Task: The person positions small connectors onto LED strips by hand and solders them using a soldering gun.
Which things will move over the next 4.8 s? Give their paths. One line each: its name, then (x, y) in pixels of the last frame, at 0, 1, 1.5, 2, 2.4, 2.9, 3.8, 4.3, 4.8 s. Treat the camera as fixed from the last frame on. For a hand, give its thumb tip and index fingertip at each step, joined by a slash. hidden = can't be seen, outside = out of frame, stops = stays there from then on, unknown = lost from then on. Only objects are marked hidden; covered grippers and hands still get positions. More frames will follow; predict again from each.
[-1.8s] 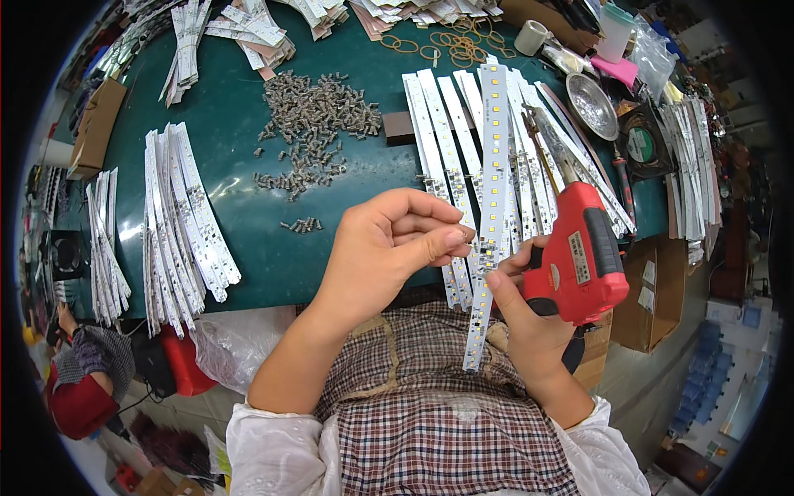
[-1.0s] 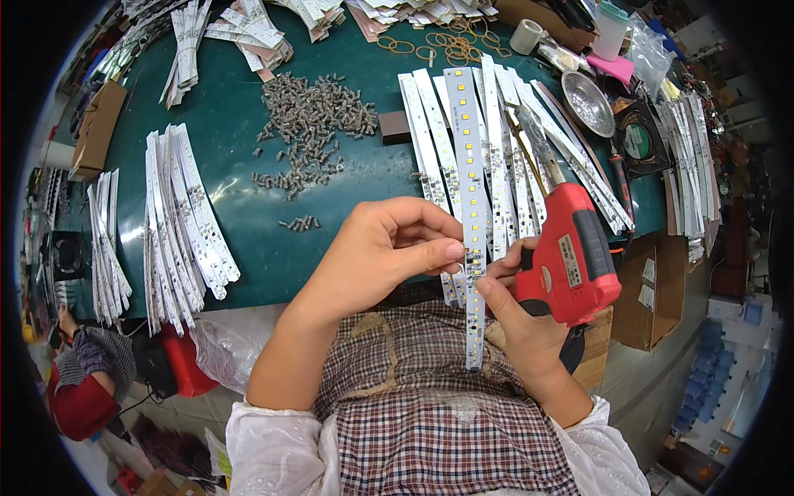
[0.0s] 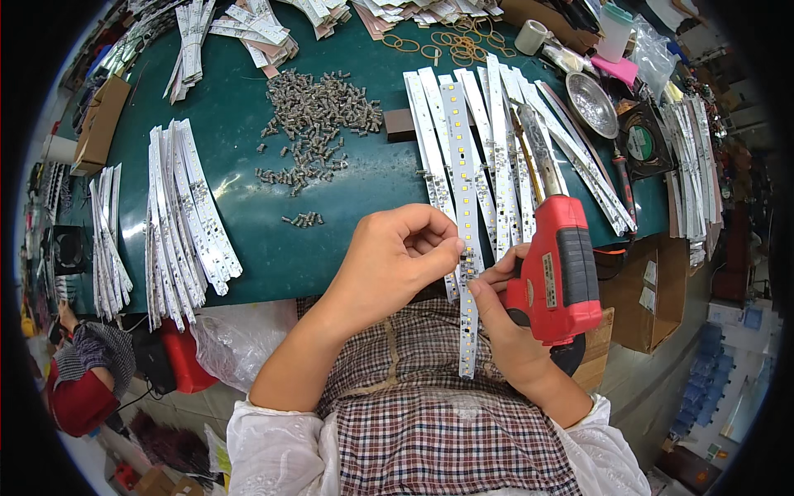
red soldering gun: (561, 258) (568, 267) (551, 293) (518, 286) (513, 281) (510, 280) (514, 278) (516, 279) (552, 283)
white LED strip: (468, 227) (414, 202) stops
left hand: (456, 246)/(451, 242) (400, 187)/(393, 188) (398, 197)/(399, 177) (396, 193)/(401, 180) (394, 192)/(402, 174) (395, 192)/(403, 176) stops
right hand: (470, 294)/(501, 251) (495, 299)/(514, 262) (495, 321)/(502, 303) (476, 311)/(479, 310) (474, 309)/(475, 309) (470, 309)/(472, 304) (474, 308)/(476, 297) (477, 307)/(480, 302) (500, 307)/(507, 304)

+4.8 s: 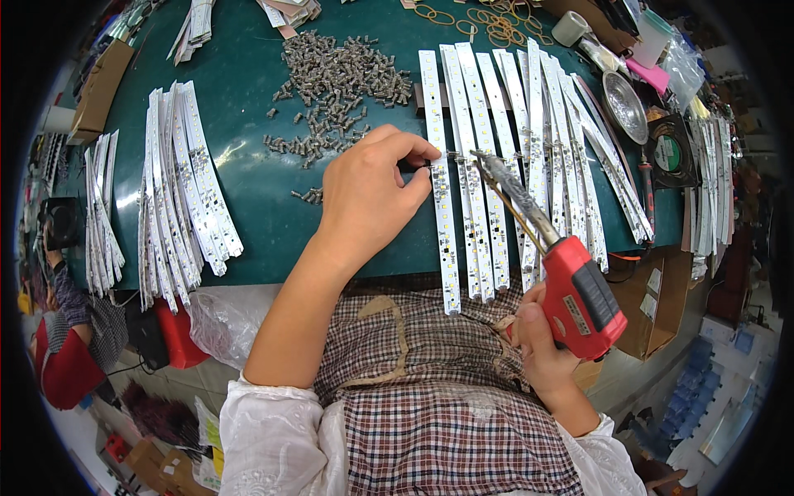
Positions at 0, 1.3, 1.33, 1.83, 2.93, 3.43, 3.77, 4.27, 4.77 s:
red soldering gun: (577, 288) (632, 284) (633, 283) (662, 288) (653, 284) (639, 282) (575, 292) (559, 289) (546, 283)
white LED strip: (442, 181) (438, 183) (437, 182) (509, 167) (464, 168) (431, 184) (432, 185) (440, 185) (442, 185)
left hand: (422, 174)/(428, 161) (429, 142)/(428, 133) (428, 141)/(425, 133) (507, 122)/(501, 112) (463, 103)/(445, 105) (423, 120)/(405, 115) (411, 159)/(406, 139) (421, 185)/(429, 154) (418, 179)/(430, 151)
right hand: (523, 307)/(528, 303) (583, 296)/(584, 295) (584, 295)/(585, 296) (621, 291)/(613, 296) (611, 289)/(608, 294) (592, 293)/(590, 296) (526, 316)/(530, 297) (511, 315)/(514, 306) (504, 309)/(510, 304)

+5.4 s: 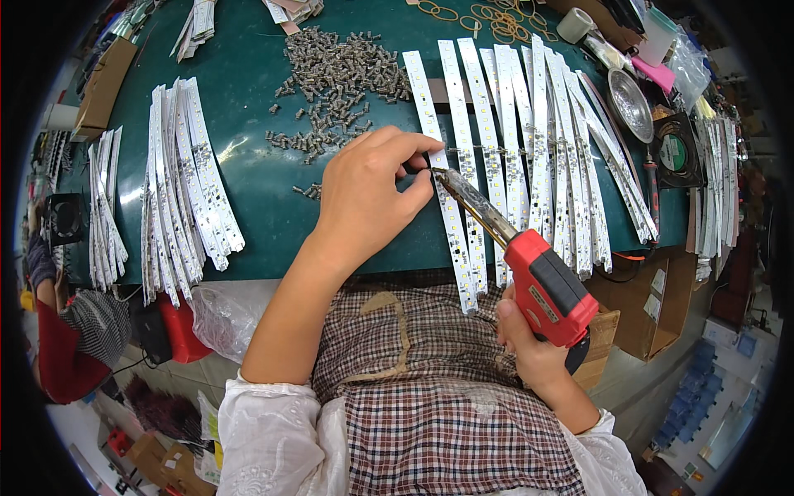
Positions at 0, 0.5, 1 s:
red soldering gun: (543, 279) (606, 278) (639, 154)
right hand: (498, 307)/(500, 305) (554, 293)/(560, 292) (638, 183)/(658, 163)

